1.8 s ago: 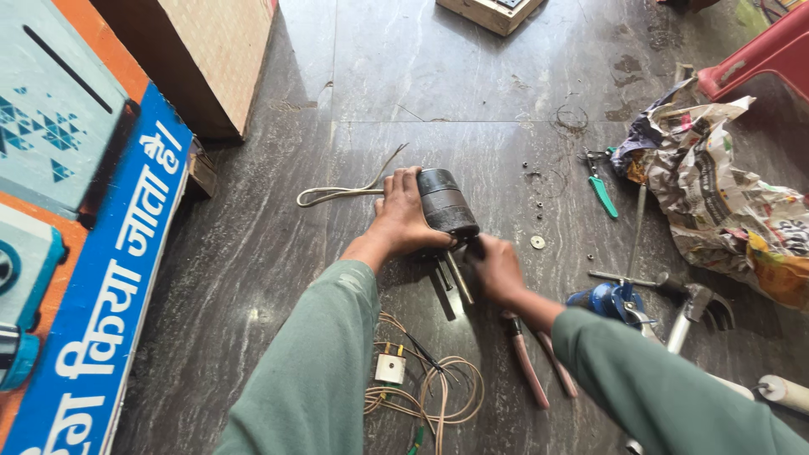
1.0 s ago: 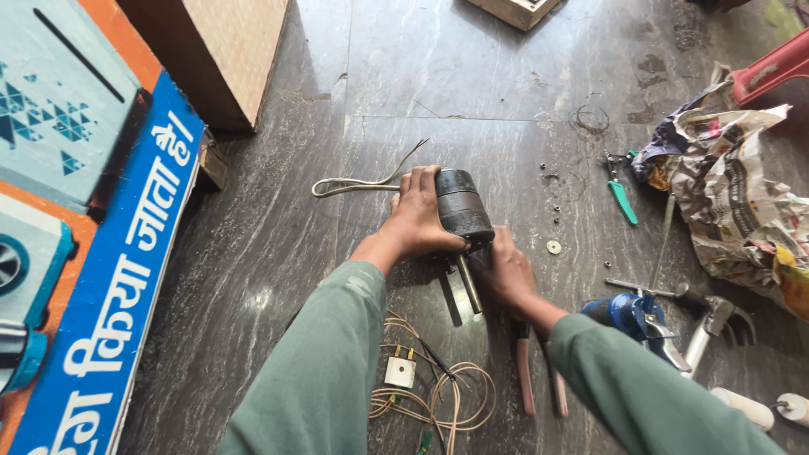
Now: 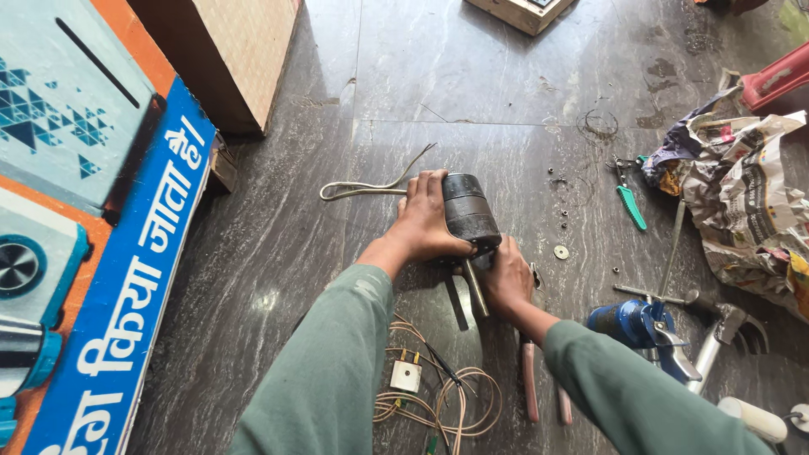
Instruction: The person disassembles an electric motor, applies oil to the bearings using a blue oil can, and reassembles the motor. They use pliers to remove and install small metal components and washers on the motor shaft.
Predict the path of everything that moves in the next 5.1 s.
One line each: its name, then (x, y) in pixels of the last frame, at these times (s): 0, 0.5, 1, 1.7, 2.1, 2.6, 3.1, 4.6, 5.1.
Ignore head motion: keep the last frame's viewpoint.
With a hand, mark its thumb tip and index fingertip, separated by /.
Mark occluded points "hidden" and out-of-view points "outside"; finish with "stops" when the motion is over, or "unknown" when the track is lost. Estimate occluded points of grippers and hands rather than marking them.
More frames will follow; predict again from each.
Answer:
dark cylindrical electric motor: (465, 215) (469, 218) (471, 222) (469, 219) (469, 219) (468, 219) (469, 220) (503, 277) (485, 260)
pink-handled pliers: (535, 356) (535, 356) (536, 368) (507, 337) (500, 322) (498, 321) (534, 340) (552, 338) (552, 338)
left hand: (468, 251)/(442, 168) (472, 256)/(444, 167) (480, 258)/(435, 171) (474, 256)/(436, 173) (478, 255)/(434, 172) (476, 255)/(430, 174) (473, 256)/(433, 171) (468, 290)/(542, 264) (443, 275)/(509, 211)
right hand: (462, 262)/(495, 239) (499, 281)/(512, 239) (531, 384)/(537, 325) (508, 347)/(509, 298) (510, 337)/(506, 307) (504, 337)/(510, 315) (531, 353)/(541, 302) (607, 337)/(598, 336) (602, 366)/(602, 368)

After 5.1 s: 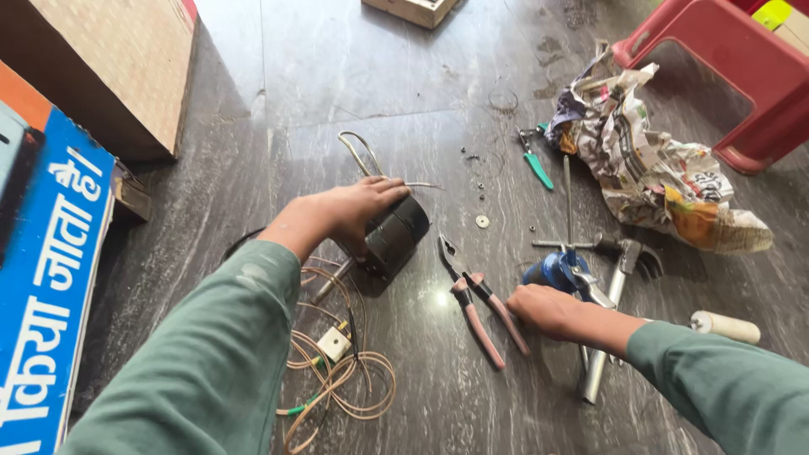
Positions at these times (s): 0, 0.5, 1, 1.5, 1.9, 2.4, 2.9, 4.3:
dark cylindrical electric motor: (392, 235) (393, 241) (388, 229) (387, 229) (385, 220) (388, 211) (382, 206) (384, 205)
left hand: (355, 257)/(405, 187) (359, 246)/(427, 216) (350, 252)/(349, 184) (392, 228)/(339, 228) (434, 241)/(336, 210) (423, 239)/(340, 184) (412, 240)/(342, 175) (408, 243)/(343, 172)
right hand: (522, 314)/(523, 316) (434, 233)/(433, 228) (429, 224)/(426, 213) (426, 217)/(426, 216) (427, 210)/(425, 208) (429, 213)/(426, 209) (422, 203)/(420, 222) (419, 210)/(419, 213)

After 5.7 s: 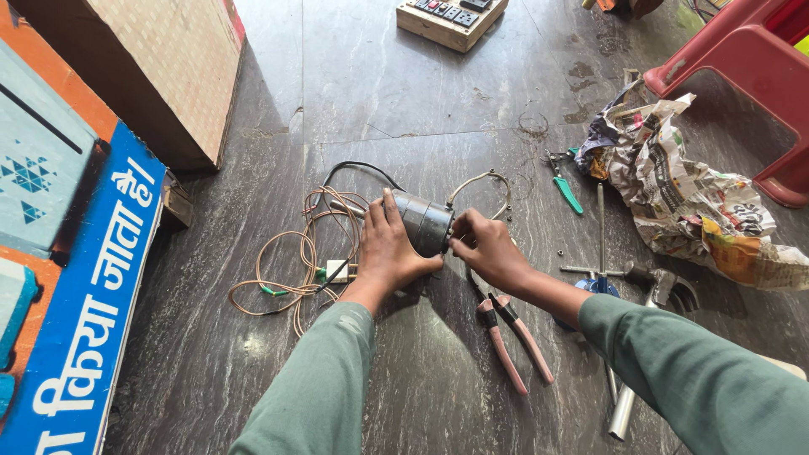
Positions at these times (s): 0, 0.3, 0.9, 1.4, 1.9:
left hand: (439, 263)/(381, 189) (438, 263)/(381, 190) (436, 262)/(381, 190) (446, 263)/(375, 194) (416, 264)/(381, 187)
right hand: (452, 239)/(457, 229) (449, 240)/(454, 240) (451, 235)/(453, 242) (457, 260)/(445, 206) (447, 254)/(385, 181)

